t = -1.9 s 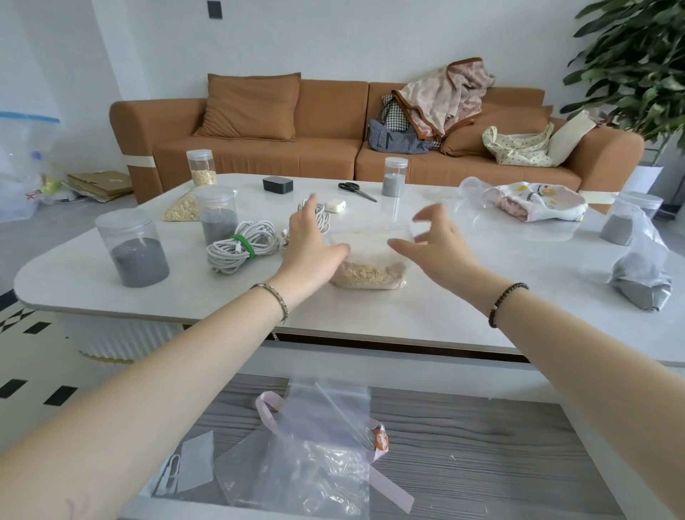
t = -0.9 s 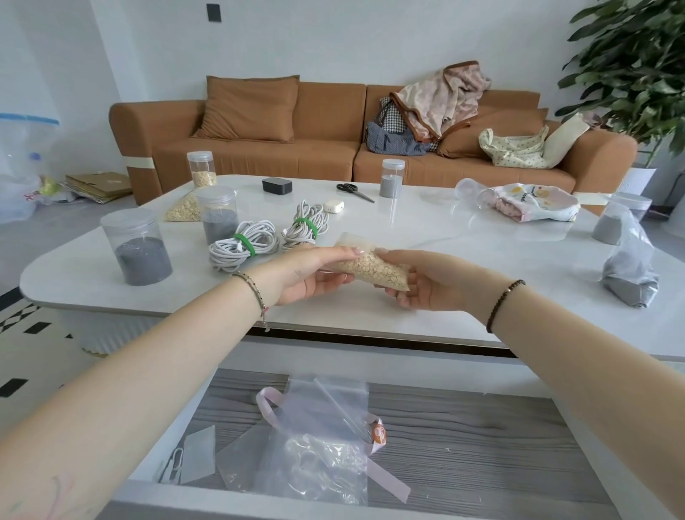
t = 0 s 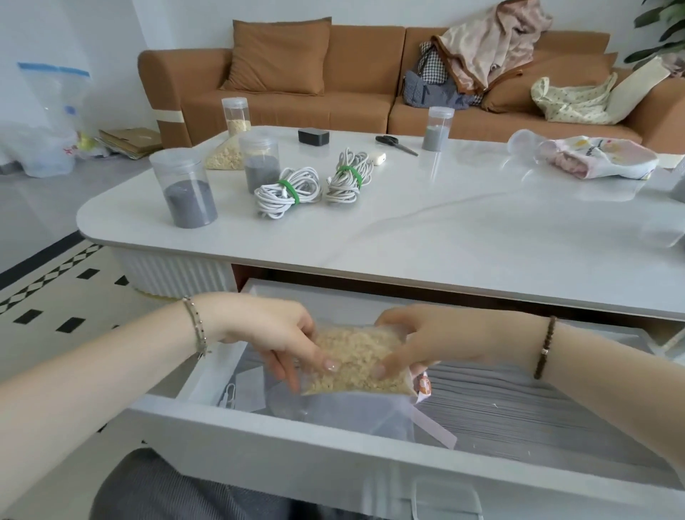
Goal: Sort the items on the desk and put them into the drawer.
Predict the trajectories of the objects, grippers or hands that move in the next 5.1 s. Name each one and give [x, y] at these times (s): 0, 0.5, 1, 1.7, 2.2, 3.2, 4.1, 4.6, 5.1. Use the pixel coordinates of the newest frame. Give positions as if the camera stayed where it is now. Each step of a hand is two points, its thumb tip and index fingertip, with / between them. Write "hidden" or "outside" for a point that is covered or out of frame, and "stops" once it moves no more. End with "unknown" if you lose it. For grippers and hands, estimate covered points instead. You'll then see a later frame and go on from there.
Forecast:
small clear bag of oats: [358, 360] [346, 411] stops
clear bag of gray powder: outside outside outside outside outside outside [508, 217] [487, 198] [481, 202]
left hand: [338, 369]/[309, 362] [330, 410]/[313, 383] [333, 415]/[334, 377] [354, 275]/[364, 273] [446, 219]/[450, 222] [684, 201]/outside [464, 169]/[465, 176] [471, 148]/[462, 152] [458, 171]/[456, 183]
right hand: [381, 379]/[377, 349] [359, 424]/[364, 385] [363, 416]/[354, 410] [370, 293]/[355, 297] [493, 235]/[478, 243] outside [537, 147]/[511, 166] [507, 163]/[501, 160] [514, 164]/[496, 182]

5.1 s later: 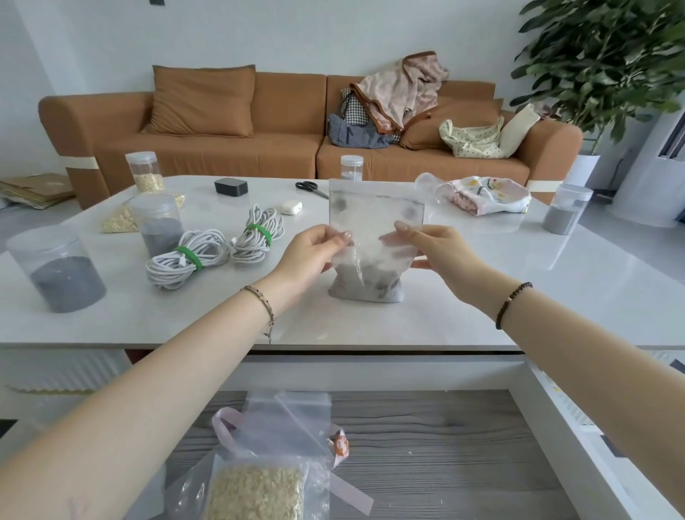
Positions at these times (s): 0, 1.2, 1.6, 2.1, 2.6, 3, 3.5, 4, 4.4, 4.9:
clear bag of gray powder: [369, 261] [370, 259] [370, 258] [371, 259] [370, 257] [369, 258] [368, 273] [365, 272] [372, 278] [367, 265]
left hand: [349, 231]/[348, 242] [343, 197]/[342, 201] [357, 200]/[355, 197] [367, 203]/[366, 198] [340, 187]/[338, 210] [333, 197]/[340, 205] [330, 257]/[351, 250] [360, 283]/[330, 245] [361, 306]/[356, 257] [358, 295]/[362, 270]
right hand: [395, 223]/[384, 238] [402, 203]/[402, 208] [406, 198]/[407, 204] [390, 202]/[388, 206] [402, 211]/[391, 223] [401, 217]/[425, 175] [399, 261]/[386, 250] [404, 261]/[391, 221] [382, 290]/[390, 246] [378, 294]/[372, 271]

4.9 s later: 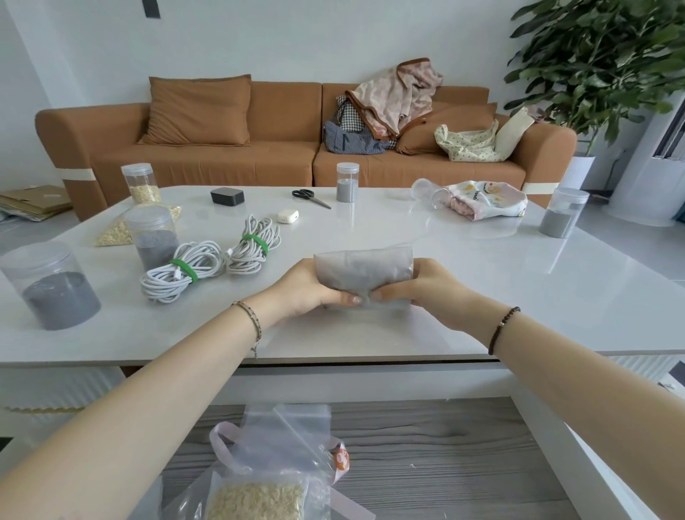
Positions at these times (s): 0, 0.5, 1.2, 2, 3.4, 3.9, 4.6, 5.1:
clear bag of gray powder: [364, 276] [347, 266] [271, 303] [271, 433] [265, 437] stops
large clear bag of oats: [113, 233] [113, 233] [113, 233] [113, 233] [113, 233] [113, 233] [136, 222] [103, 127]
left hand: [356, 305]/[359, 280] [313, 235]/[362, 254] [268, 288]/[269, 266] [258, 411]/[257, 386] [166, 313]/[186, 302] [82, 192]/[86, 205] [121, 212]/[108, 222] [80, 100]/[88, 110]
right hand: [375, 303]/[369, 281] [381, 262]/[348, 251] [299, 313]/[296, 324] [299, 421]/[303, 413] [203, 291]/[207, 303] [100, 173]/[118, 178] [146, 208]/[145, 201] [139, 146]/[130, 115]

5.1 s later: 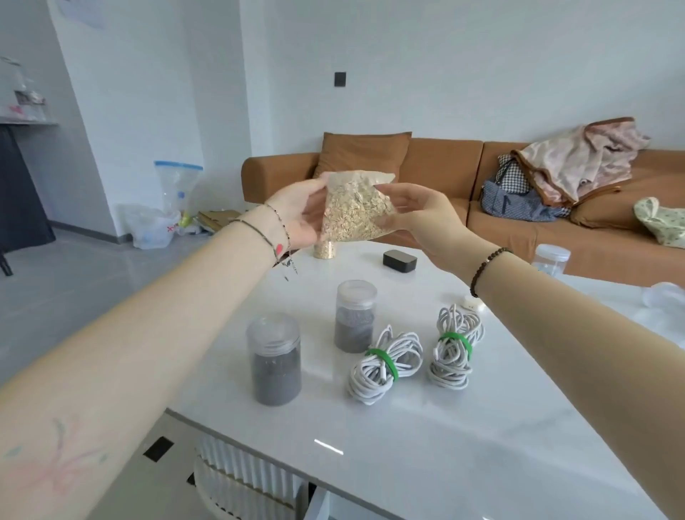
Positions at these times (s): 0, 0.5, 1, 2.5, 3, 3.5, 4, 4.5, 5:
large clear bag of oats: [353, 207] [425, 409] outside outside stops
large jar of dark gray powder: [275, 359] [275, 359] [275, 359] [275, 359] [275, 359] [280, 369] [368, 353] outside outside
medium jar of dark gray powder: [355, 316] [355, 316] [355, 316] [355, 316] [355, 316] [354, 323] [425, 333] outside outside
left hand: [340, 180]/[344, 190] [424, 413]/[409, 362] outside outside [367, 374]/[372, 376] [310, 364]/[280, 322] [403, 374]/[384, 282] outside outside
right hand: [379, 228]/[376, 196] [474, 516]/[490, 460] outside outside [447, 386]/[432, 390] [326, 307]/[349, 276] [396, 317]/[425, 283] outside outside

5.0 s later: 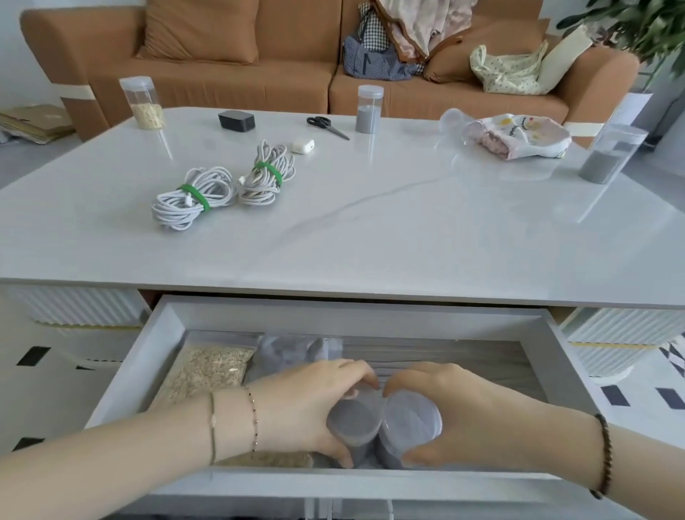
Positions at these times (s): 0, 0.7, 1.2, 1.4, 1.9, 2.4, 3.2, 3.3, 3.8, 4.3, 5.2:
large jar of dark gray powder: [354, 425] [349, 433] hidden hidden hidden hidden hidden [347, 401] stops
medium jar of dark gray powder: [409, 429] [407, 433] hidden hidden hidden hidden hidden [402, 402] stops
small jar of oats: [143, 103] [143, 103] [143, 103] [143, 103] [143, 103] [140, 98] [155, 98] [183, 120] [345, 300] [336, 335] [354, 377]
left hand: [356, 464]/[376, 382] [351, 408]/[373, 375] [179, 151]/[206, 151] [129, 142]/[152, 140] [141, 140]/[120, 116] [144, 98]/[128, 105] [178, 109]/[153, 90] [209, 142]/[180, 110] [363, 347]/[341, 289] [361, 381]/[340, 293] [329, 391]/[375, 357]
right hand: [402, 457]/[380, 395] [389, 433]/[374, 392] [263, 178]/[255, 186] [193, 134]/[189, 143] [155, 115]/[161, 98] [151, 110]/[165, 96] [180, 130]/[167, 98] [226, 185]/[200, 144] [394, 371]/[390, 380] [404, 425]/[418, 453] [395, 438]/[411, 461]

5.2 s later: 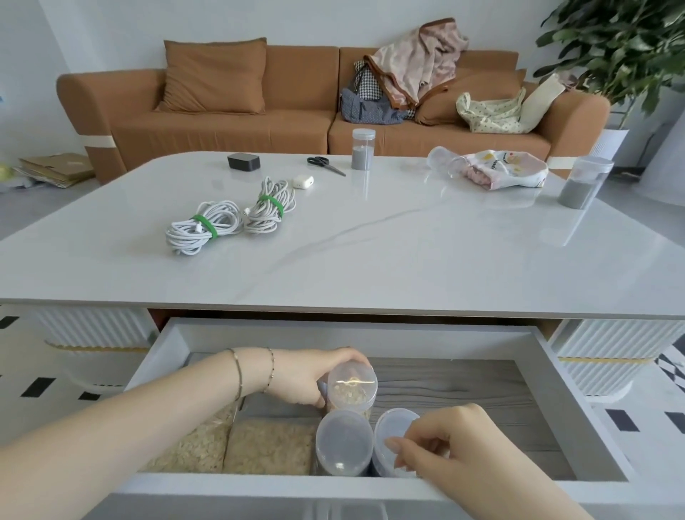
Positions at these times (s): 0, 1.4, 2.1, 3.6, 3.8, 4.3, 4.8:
small jar of light gray powder: [363, 149] [363, 149] [364, 147] [381, 214] [370, 258] [352, 302] [326, 331]
empty clear plastic jar: [446, 163] [446, 163] [430, 158] [423, 200] [424, 229] [424, 304] [404, 337]
left hand: [327, 403]/[371, 370] [371, 166]/[355, 145] [373, 161]/[340, 142] [390, 224]/[373, 202] [387, 273]/[372, 229] [369, 337]/[352, 279] [334, 366]/[342, 303]
right hand: [387, 440]/[404, 464] [377, 151]/[395, 143] [425, 168]/[445, 155] [419, 199]/[412, 210] [409, 250]/[418, 233] [394, 343]/[413, 288] [410, 377]/[400, 316]

